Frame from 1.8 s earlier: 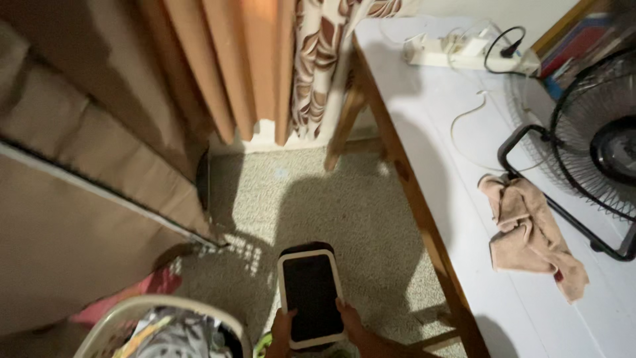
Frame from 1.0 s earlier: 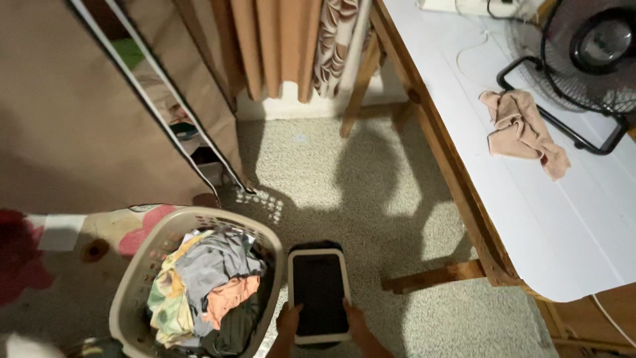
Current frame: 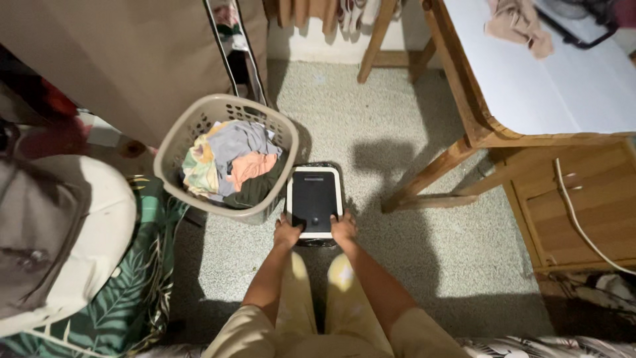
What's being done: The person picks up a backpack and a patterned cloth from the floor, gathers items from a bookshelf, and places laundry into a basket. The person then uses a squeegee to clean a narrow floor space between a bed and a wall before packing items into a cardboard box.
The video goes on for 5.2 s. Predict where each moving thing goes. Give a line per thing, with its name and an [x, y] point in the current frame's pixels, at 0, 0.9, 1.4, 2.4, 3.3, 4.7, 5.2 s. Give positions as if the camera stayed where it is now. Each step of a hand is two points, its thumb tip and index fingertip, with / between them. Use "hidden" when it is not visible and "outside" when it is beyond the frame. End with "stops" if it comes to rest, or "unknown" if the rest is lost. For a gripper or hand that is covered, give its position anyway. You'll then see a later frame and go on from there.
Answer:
leaf-patterned chair with taupe backpack: [65, 254] [65, 254] [65, 254] outside outside outside outside
left hand: [304, 221]/[277, 207] [249, 199]/[249, 194] [46, 232]/[44, 231] outside outside outside outside
right hand: [330, 208]/[349, 201] [238, 179]/[241, 167] [71, 179]/[67, 163] outside outside outside outside

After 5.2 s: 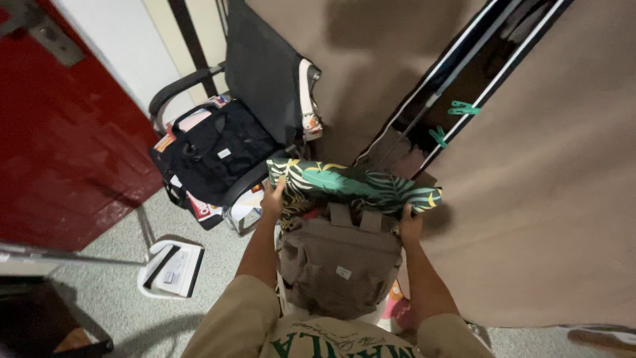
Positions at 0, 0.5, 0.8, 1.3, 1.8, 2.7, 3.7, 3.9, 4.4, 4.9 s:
leaf-patterned chair with taupe backpack: [343, 239] [365, 217] [364, 213] [371, 237] stops
white long-handled dustpan: [171, 270] [171, 270] [171, 270] [171, 270] [171, 270] [171, 270] [121, 342] outside outside outside
white broom with grey handle: [75, 258] [75, 258] [75, 258] [75, 258] [75, 258] [75, 258] [163, 303] [183, 320] [245, 351] outside
left hand: [282, 180]/[274, 176] [324, 144]/[322, 142] [331, 161]/[315, 157] [238, 241]/[222, 241] outside outside [116, 322]/[128, 313] [159, 343]/[159, 336] outside outside
right hand: [405, 199]/[402, 211] [437, 189]/[432, 192] [419, 191]/[435, 189] [314, 216]/[321, 204] [187, 281]/[174, 271] [21, 233]/[40, 254] [146, 317]/[151, 320] [173, 328]/[178, 331] outside outside

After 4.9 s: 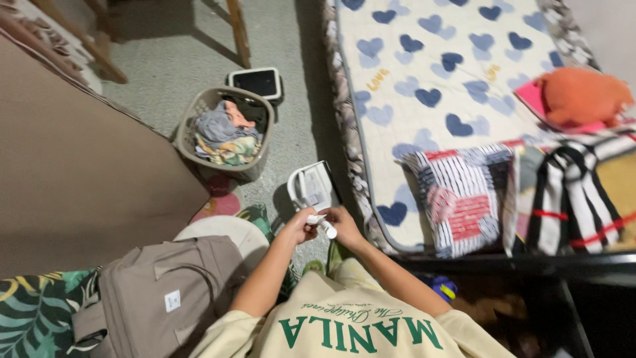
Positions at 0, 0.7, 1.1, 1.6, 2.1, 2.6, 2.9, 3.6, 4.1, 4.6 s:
white long-handled dustpan: [312, 188] [321, 123] [308, 68] outside outside outside outside outside outside outside
white broom with grey handle: [317, 217] [348, 143] [339, 83] [327, 32] [319, 10] outside outside outside outside outside
left hand: [317, 213]/[317, 215] [340, 140]/[343, 144] [319, 105]/[325, 108] [305, 44]/[306, 48] outside outside outside outside outside outside
right hand: [326, 220]/[322, 216] [344, 121]/[347, 133] [334, 59]/[335, 67] outside/[325, 9] outside outside outside outside outside outside

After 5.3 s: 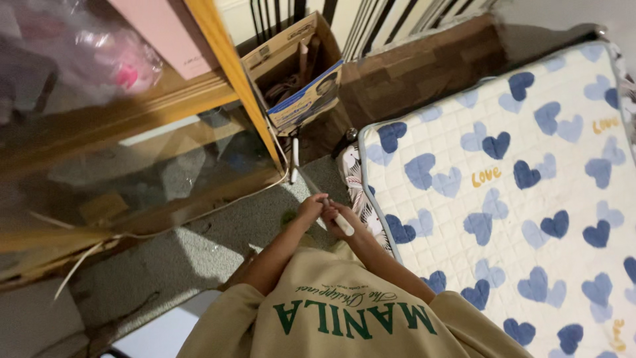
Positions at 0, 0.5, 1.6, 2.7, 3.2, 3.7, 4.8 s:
white broom with grey handle: [313, 194] [336, 177] [369, 95] [407, 53] [482, 17] [530, 6] outside
left hand: [327, 201]/[330, 190] [334, 179]/[337, 175] [339, 91]/[338, 93] [370, 34]/[371, 41] outside/[453, 4] outside outside
right hand: [331, 200]/[328, 201] [339, 184]/[337, 189] [359, 102]/[363, 108] [387, 57]/[387, 57] [462, 21]/[460, 22] [507, 16]/[506, 18] outside

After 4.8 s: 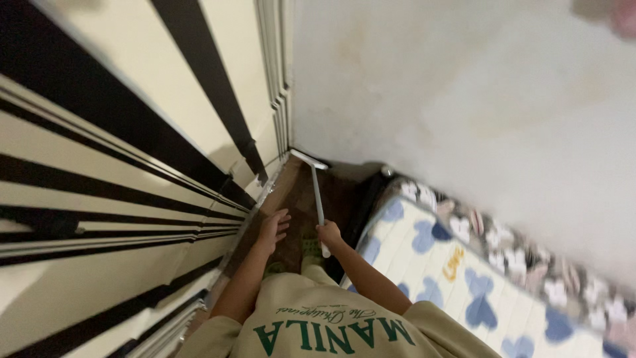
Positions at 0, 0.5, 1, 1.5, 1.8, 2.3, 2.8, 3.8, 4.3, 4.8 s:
white broom with grey handle: [319, 204] [309, 214] [311, 225] [259, 315] [257, 307] outside [262, 303] [306, 205] [348, 211] [343, 226]
left hand: [283, 209]/[287, 208] [264, 228]/[267, 227] [258, 254]/[260, 251] [233, 308]/[237, 303] [229, 316]/[232, 311] outside [216, 335]/[220, 327] [295, 205]/[294, 208] [358, 200]/[349, 204] [358, 220]/[352, 220]
right hand: [316, 223]/[321, 219] [330, 251]/[328, 243] [340, 253]/[338, 247] [297, 328]/[296, 324] [299, 312]/[298, 308] outside [294, 326]/[293, 321] [313, 225]/[308, 223] [347, 229]/[346, 231] [335, 235]/[334, 236]

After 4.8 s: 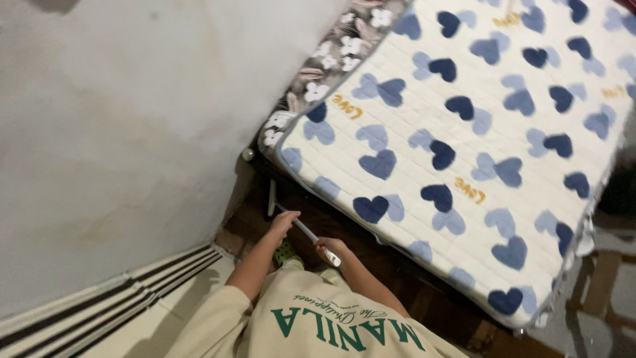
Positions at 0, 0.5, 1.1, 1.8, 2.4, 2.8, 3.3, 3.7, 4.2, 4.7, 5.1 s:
white broom with grey handle: [303, 229] [335, 245] [322, 226] [341, 256] [389, 295] [410, 326] [412, 307] [438, 329] [428, 317] [409, 336] [421, 338]
left hand: [299, 212]/[298, 213] [310, 215]/[310, 215] [316, 187]/[314, 191] [364, 231]/[359, 233] [402, 266]/[394, 267] [414, 280]/[403, 278] [431, 283]/[423, 283] [444, 287]/[435, 287] [450, 304]/[441, 304] [439, 316]/[428, 312] [443, 307]/[433, 305]
right hand: [311, 239]/[312, 239] [342, 266]/[339, 261] [328, 247]/[326, 247] [336, 265]/[334, 263] [383, 313]/[381, 307] [403, 342]/[400, 340] [408, 322]/[406, 316] [427, 341]/[425, 339] [415, 317]/[413, 319] [398, 323]/[397, 320] [419, 330]/[415, 333]

